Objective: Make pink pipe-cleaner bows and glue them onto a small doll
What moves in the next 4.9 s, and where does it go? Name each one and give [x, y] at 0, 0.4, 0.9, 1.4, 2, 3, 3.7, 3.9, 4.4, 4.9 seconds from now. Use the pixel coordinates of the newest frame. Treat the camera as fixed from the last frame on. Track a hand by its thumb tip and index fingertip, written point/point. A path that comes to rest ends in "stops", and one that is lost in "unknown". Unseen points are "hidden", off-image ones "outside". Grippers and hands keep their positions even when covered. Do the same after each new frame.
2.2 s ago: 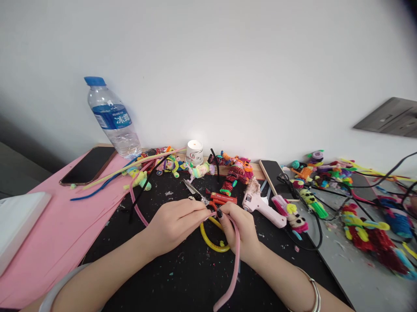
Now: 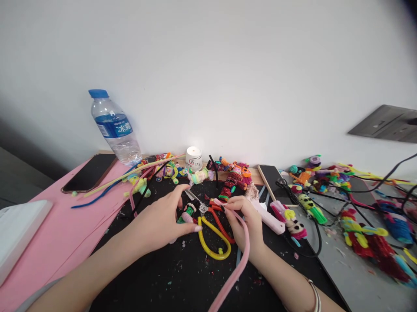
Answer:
pink pipe cleaner: [245, 257] [244, 253] [247, 253] [240, 248] [232, 249] [233, 252] [227, 249] [229, 247] [230, 247] [239, 248]
small green and pink doll: [188, 213] [172, 192] [169, 196] [165, 200] stops
left hand: [194, 223]/[191, 187] [175, 197]/[174, 174] [193, 201]/[192, 194] [219, 209]/[219, 211] [217, 213]/[216, 217] [211, 207]/[217, 208] [210, 206]/[211, 198] [210, 204]/[212, 198] [210, 205]/[210, 194] [205, 198]/[207, 203]
right hand: [228, 208]/[225, 210] [228, 207]/[225, 211] [227, 210]/[225, 215] [224, 215]/[223, 219] [220, 221]/[218, 222] [225, 223]/[219, 223] [223, 220]/[216, 217] [227, 216]/[220, 213] [223, 217]/[218, 211] [229, 214]/[227, 219]

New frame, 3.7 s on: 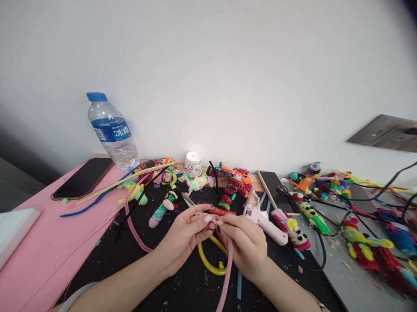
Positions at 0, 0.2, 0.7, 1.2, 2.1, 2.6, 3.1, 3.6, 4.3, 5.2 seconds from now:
pink pipe cleaner: [229, 264] [231, 262] [233, 262] [241, 264] [238, 268] [237, 269] [229, 268] [215, 266] [192, 263] [203, 276]
left hand: [211, 216]/[212, 206] [211, 214]/[212, 206] [210, 215]/[210, 202] [205, 207]/[207, 212] [212, 216]/[221, 230] [213, 217]/[218, 230] [213, 216]/[219, 224] [213, 215]/[217, 225] [210, 212]/[213, 219] [211, 220]/[209, 224]
right hand: [224, 232]/[217, 229] [229, 227]/[221, 224] [225, 229]/[220, 222] [231, 225]/[229, 230] [227, 228]/[219, 222] [226, 228]/[217, 223] [225, 231]/[224, 236] [215, 243]/[216, 234] [221, 239]/[219, 248] [221, 226]/[210, 238]

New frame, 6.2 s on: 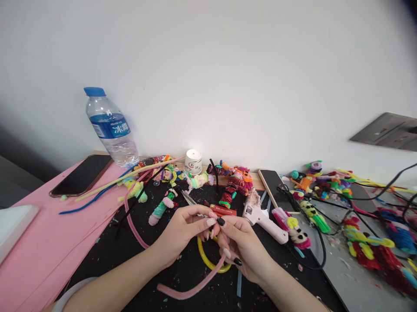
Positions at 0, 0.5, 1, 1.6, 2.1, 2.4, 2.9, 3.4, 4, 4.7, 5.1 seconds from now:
pink pipe cleaner: [210, 276] [206, 270] [207, 270] [209, 271] [206, 269] [235, 266] [227, 277] [231, 250] [246, 235] [264, 233] [259, 249]
left hand: [215, 220]/[214, 218] [209, 215]/[216, 219] [216, 224]/[221, 236] [217, 225]/[225, 235] [212, 215]/[219, 224] [207, 209]/[212, 222] [213, 215]/[207, 236] [208, 208]/[208, 219] [214, 219]/[213, 222] [217, 223]/[213, 226] [212, 215]/[208, 219]
right hand: [221, 219]/[215, 235] [219, 223]/[213, 234] [221, 233]/[217, 244] [218, 239]/[213, 245] [217, 226]/[209, 233] [228, 215]/[222, 224] [215, 237]/[210, 244] [226, 217]/[217, 215] [223, 223]/[219, 218] [250, 242]/[251, 243] [305, 267]/[293, 271]

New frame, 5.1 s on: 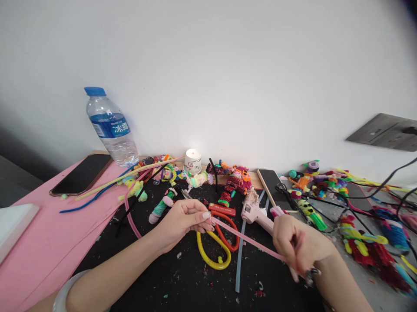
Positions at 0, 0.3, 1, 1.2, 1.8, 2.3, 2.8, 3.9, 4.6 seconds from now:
pink pipe cleaner: [257, 245] [260, 283] [226, 273] [222, 266] [222, 261] [218, 264] [212, 270] [209, 265] [209, 266]
pale pink hot glue gun: [259, 215] [259, 215] [259, 215] [259, 215] [259, 215] [259, 215] [258, 213] [257, 221] [250, 221]
left hand: [211, 213]/[207, 217] [214, 248]/[210, 246] [216, 223]/[216, 218] [215, 219]/[216, 216] [212, 216]/[218, 207] [210, 213]/[214, 204] [206, 207]/[210, 198] stops
right hand: [301, 263]/[290, 267] [307, 206]/[289, 243] [227, 293]/[222, 305] [218, 272]/[226, 297] [218, 260]/[222, 280] [224, 240]/[215, 243] [260, 219]/[261, 203] [244, 226]/[246, 230] [238, 230]/[244, 236]

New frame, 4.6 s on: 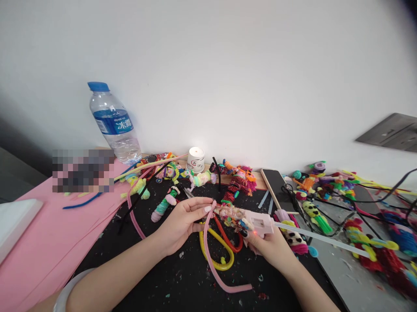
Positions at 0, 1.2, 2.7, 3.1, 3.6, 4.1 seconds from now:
pink pipe cleaner: [212, 267] [211, 268] [207, 264] [206, 263] [241, 263] [247, 264]
pale pink hot glue gun: [254, 223] [255, 220] [262, 205] stops
left hand: [211, 208]/[213, 201] [211, 208]/[213, 202] [208, 207]/[210, 198] [210, 208]/[212, 200] [211, 207]/[216, 203] [212, 207]/[218, 212]
right hand: [242, 231]/[247, 237] [243, 228]/[250, 236] [270, 209]/[273, 192] [209, 234]/[201, 228] [220, 237]/[210, 234] [224, 239]/[213, 238]

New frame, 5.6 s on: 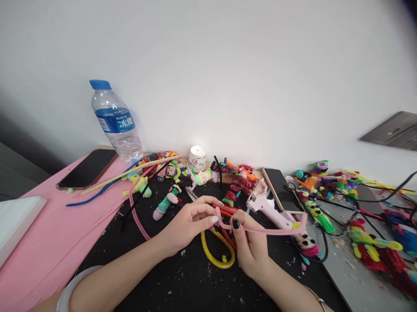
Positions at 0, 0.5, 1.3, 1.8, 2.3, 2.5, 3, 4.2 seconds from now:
pink pipe cleaner: [261, 231] [257, 225] [258, 223] [258, 217] [259, 215] [259, 215] [262, 229] [252, 233]
left hand: [220, 218]/[225, 225] [225, 241]/[228, 246] [223, 243]/[225, 247] [220, 235]/[219, 241] [219, 235]/[220, 242] [218, 232]/[221, 238] [221, 218]/[219, 229] [216, 218]/[222, 221]
right hand: [235, 223]/[228, 233] [231, 221]/[228, 237] [224, 221]/[221, 240] [223, 217]/[219, 234] [221, 217]/[218, 232] [222, 215]/[219, 230] [229, 212]/[226, 221] [230, 214]/[222, 220]

